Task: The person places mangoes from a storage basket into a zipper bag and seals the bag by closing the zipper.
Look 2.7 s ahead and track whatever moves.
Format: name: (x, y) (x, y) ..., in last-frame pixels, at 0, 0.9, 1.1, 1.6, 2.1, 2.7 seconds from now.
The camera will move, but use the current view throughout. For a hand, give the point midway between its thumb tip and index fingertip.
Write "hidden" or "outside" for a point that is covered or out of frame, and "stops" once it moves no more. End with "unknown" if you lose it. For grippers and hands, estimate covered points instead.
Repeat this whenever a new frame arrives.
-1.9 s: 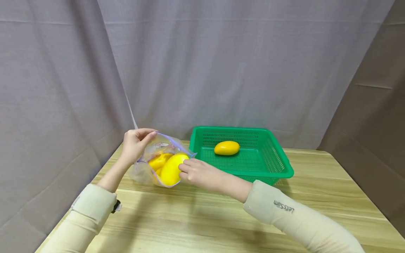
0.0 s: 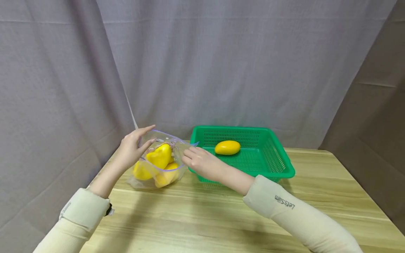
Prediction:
clear zipper bag with purple seal: (159, 162) (157, 161) (156, 163) (153, 167) stops
left hand: (161, 133) (141, 150) (138, 150) (154, 142) (156, 148) (156, 144)
right hand: (195, 160) (195, 159) (196, 158) (195, 161) (196, 164) (205, 159)

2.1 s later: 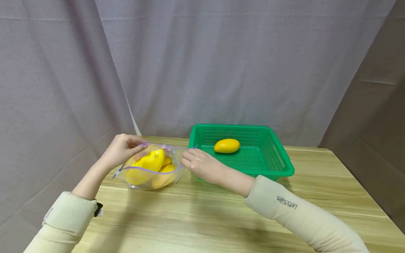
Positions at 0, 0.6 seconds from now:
right hand: (195, 161) (204, 157)

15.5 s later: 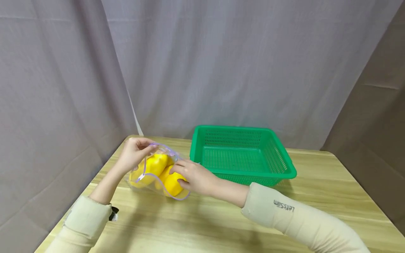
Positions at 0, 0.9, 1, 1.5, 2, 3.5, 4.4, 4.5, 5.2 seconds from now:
clear zipper bag with purple seal: (158, 171) (159, 175) (159, 175) (160, 176) (159, 176) (160, 176) (166, 176) stops
left hand: (164, 147) (165, 156) (165, 159) (161, 167) (154, 177) (144, 183) (141, 189) stops
right hand: (182, 177) (185, 175) (185, 175) (185, 174) (183, 174) (154, 174) (136, 186) stops

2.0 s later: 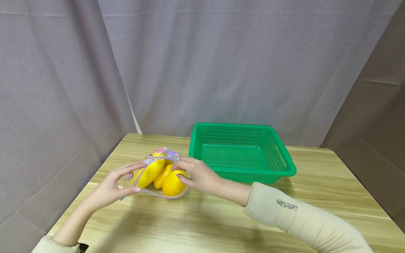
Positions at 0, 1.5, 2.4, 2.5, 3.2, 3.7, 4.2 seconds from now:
left hand: (152, 176) (142, 182) (139, 187) stops
right hand: (182, 173) (152, 172) (134, 185) (135, 185) (137, 186) (136, 182) (137, 182)

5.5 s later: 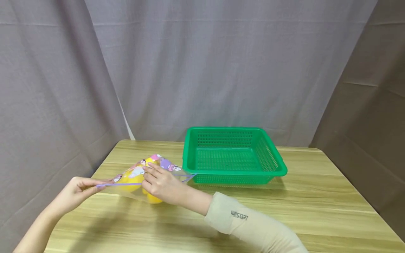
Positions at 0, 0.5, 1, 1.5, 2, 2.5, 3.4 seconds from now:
clear zipper bag with purple seal: (147, 181) (147, 181) (149, 181) (142, 183) (138, 184) (140, 181) (152, 168)
yellow mango: (156, 195) (155, 197) (154, 198) (150, 198) (146, 197) (149, 191) (156, 176)
left hand: (117, 185) (131, 189) (137, 191) (120, 190) (111, 189) (115, 186) (136, 158)
right hand: (154, 181) (154, 183) (151, 185) (155, 185) (167, 181) (178, 171) (186, 157)

